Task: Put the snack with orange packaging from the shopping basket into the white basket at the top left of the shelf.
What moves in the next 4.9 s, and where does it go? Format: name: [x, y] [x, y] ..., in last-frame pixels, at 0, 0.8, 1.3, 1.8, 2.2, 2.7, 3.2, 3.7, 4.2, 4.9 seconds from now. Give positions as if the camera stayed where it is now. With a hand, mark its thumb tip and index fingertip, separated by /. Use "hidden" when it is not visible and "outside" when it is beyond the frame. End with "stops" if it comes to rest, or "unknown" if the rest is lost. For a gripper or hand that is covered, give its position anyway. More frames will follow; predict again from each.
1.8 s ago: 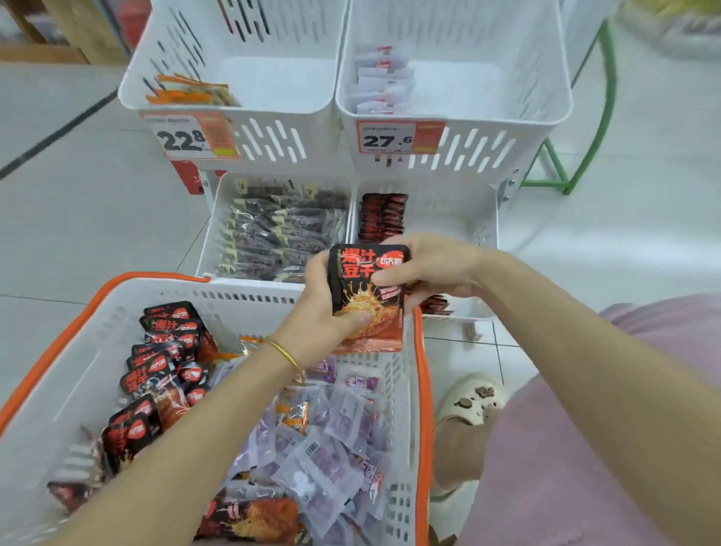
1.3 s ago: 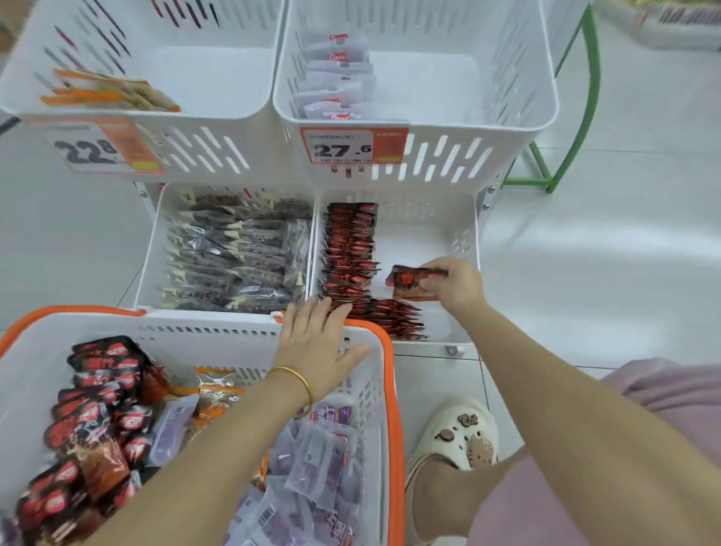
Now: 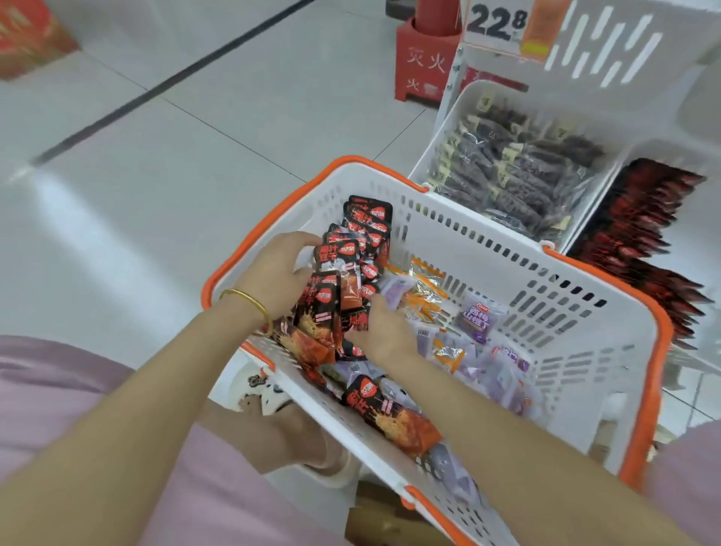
black and orange snack packet: [356, 317] [415, 311] [468, 307] [568, 272] outside [660, 261] hidden hidden hidden hidden
black and orange snack packet: [318, 315] [339, 317] [442, 310] [564, 273] outside [659, 263] hidden hidden hidden hidden
black and orange snack packets: hidden hidden hidden hidden hidden hidden hidden [316, 317] [320, 309] [484, 274]
left hand: [307, 262]/[320, 234] [362, 293]/[364, 284] [474, 247]/[462, 217] [554, 290]/[562, 244] [647, 303]/[636, 247] [646, 306]/[633, 246] [491, 274]/[493, 235] [282, 237]/[282, 213] [314, 212]/[312, 190] [479, 274]/[467, 226]
right hand: [351, 331]/[371, 312] [432, 282]/[426, 281] [459, 278]/[463, 268] [586, 271]/[581, 251] outside [679, 271]/[654, 257] [628, 219]/[626, 179] [301, 329]/[319, 295] [333, 321]/[346, 314] [522, 235]/[572, 159]

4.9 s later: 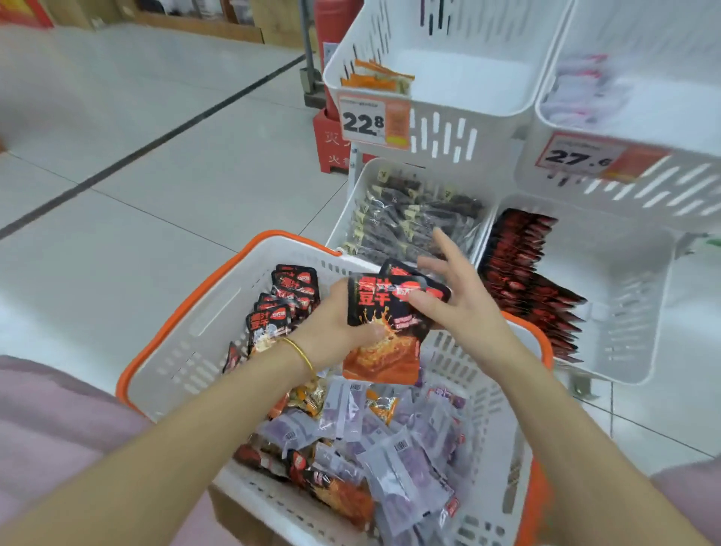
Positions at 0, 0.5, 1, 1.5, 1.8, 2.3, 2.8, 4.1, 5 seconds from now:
black and orange snack packets: [385, 326] [589, 263] [567, 272] [558, 275] hidden hidden hidden hidden hidden
black and orange snack packets: hidden hidden hidden hidden hidden [282, 336] [268, 318] [300, 298] [318, 282]
left hand: [385, 327]/[372, 284] [557, 289]/[529, 232] [547, 329]/[535, 288] [548, 329]/[533, 296] [517, 327]/[512, 302] [263, 339]/[268, 326] [233, 322]/[240, 306] [249, 302]/[242, 284] [326, 295]/[295, 268]
right hand: [404, 290]/[433, 225] [600, 244]/[604, 237] [579, 267]/[568, 260] [563, 273]/[563, 262] [542, 262]/[535, 249] [291, 334]/[304, 314] [265, 329]/[300, 310] [301, 289]/[300, 283] [321, 270]/[326, 252]

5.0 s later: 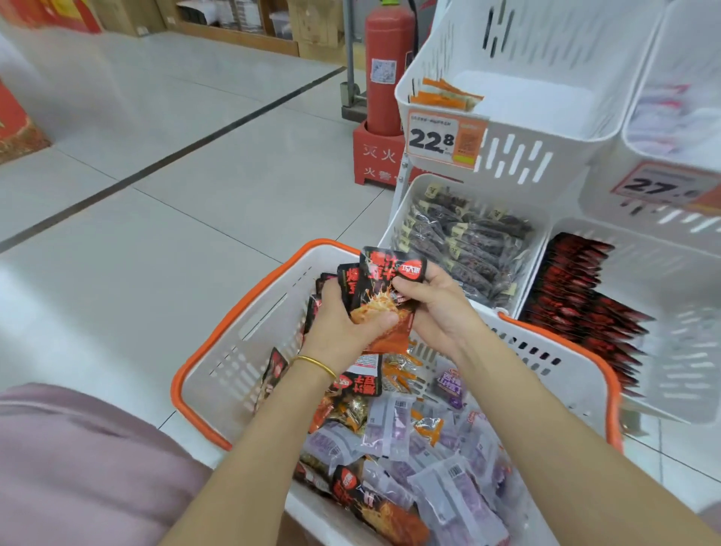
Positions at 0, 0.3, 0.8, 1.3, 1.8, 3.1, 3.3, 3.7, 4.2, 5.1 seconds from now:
black and orange snack packets: [385, 297] [479, 321] [689, 282] [618, 291] hidden hidden hidden hidden hidden hidden
black and orange snack packet: hidden [359, 359] [359, 359] [359, 359] [359, 359] [437, 347] [476, 327] [499, 319] [569, 318] [630, 282]
black and orange snack packet: hidden hidden hidden hidden hidden [363, 377] [388, 367] [462, 359] [549, 329] [629, 285]
left hand: [394, 311]/[363, 281] [475, 328]/[462, 274] [607, 344]/[577, 289] [629, 352]/[582, 294] [471, 343]/[466, 310] [372, 355]/[352, 300] [398, 350]/[378, 293] [473, 327]/[455, 261] [557, 334]/[546, 301] [605, 331]/[589, 308]
right hand: [388, 285]/[394, 267] [490, 307]/[480, 275] [701, 287]/[690, 271] [640, 303]/[620, 287] [520, 295]/[508, 272] [457, 314]/[450, 318] [500, 296]/[495, 294] [512, 297]/[505, 300] [577, 312]/[582, 292] [645, 288]/[630, 279]

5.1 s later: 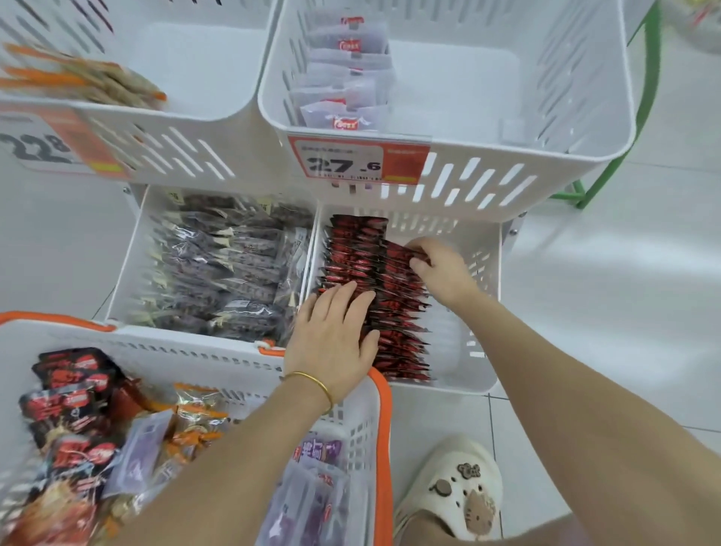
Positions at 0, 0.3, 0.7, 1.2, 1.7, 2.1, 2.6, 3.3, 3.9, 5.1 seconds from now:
black and orange snack packets: [62, 414] [62, 414] [62, 414] [44, 431] outside outside [331, 328] [408, 241] [399, 242] hidden
black and orange snack packets: hidden hidden [85, 376] [85, 376] [85, 376] [85, 376] [85, 376] [85, 376] [85, 376] [62, 383]
left hand: [372, 330]/[364, 300] [375, 327]/[367, 291] [267, 370]/[267, 330] outside outside outside [317, 345]/[301, 261] [367, 319]/[357, 279] [365, 317]/[357, 277] outside
right hand: [415, 258]/[405, 249] [412, 258]/[418, 237] [314, 305]/[304, 295] [53, 434]/[69, 389] [48, 414]/[79, 401] [22, 391]/[3, 403] [336, 328]/[335, 320] [424, 246]/[410, 237] [396, 241]/[408, 224] [52, 391]/[37, 349]

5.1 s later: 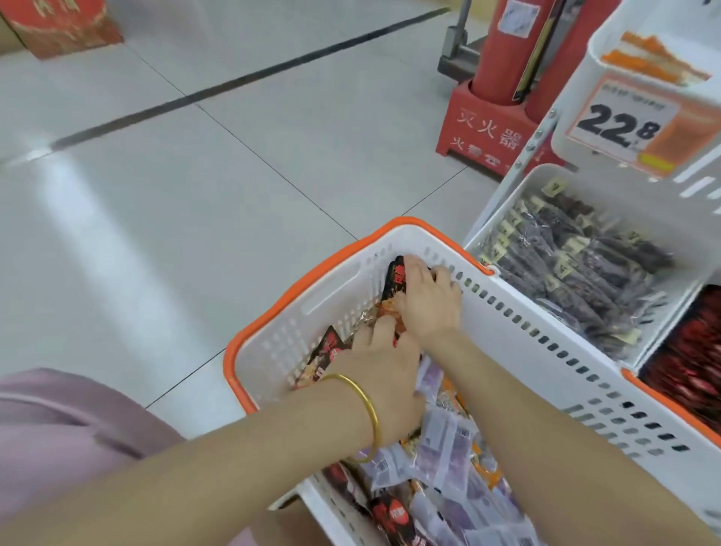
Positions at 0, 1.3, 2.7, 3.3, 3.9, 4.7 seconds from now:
black and orange snack packets: [397, 284] [655, 378] outside outside outside outside
left hand: [419, 382]/[415, 329] [672, 405]/[636, 344] outside outside outside outside
right hand: [407, 289]/[411, 253] outside/[703, 340] outside outside outside outside

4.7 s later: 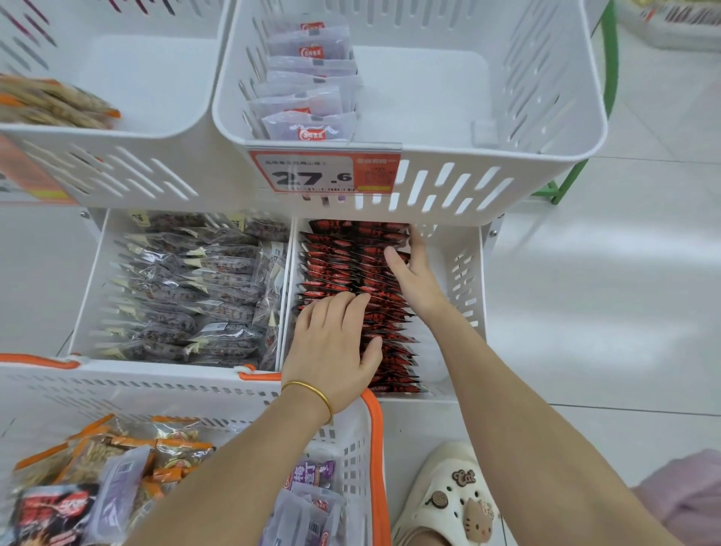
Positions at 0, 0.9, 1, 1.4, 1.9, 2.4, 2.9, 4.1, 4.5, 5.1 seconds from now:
black and orange snack packet: [52, 516] outside outside outside outside outside [177, 521] [362, 329] [330, 329] [419, 303]
black and orange snack packet: hidden outside outside outside outside [51, 505] [233, 454] [365, 318] [340, 318] [421, 293]
left hand: [376, 336]/[364, 298] outside outside outside outside outside [212, 504]/[191, 459] [318, 389]/[274, 312] [313, 378]/[273, 308] [329, 347]/[310, 285]
right hand: [387, 247]/[408, 220] outside/[31, 478] outside/[32, 472] outside outside [26, 473]/[116, 460] [156, 400]/[208, 427] [378, 311]/[368, 290] [345, 305]/[333, 288] [445, 290]/[429, 284]

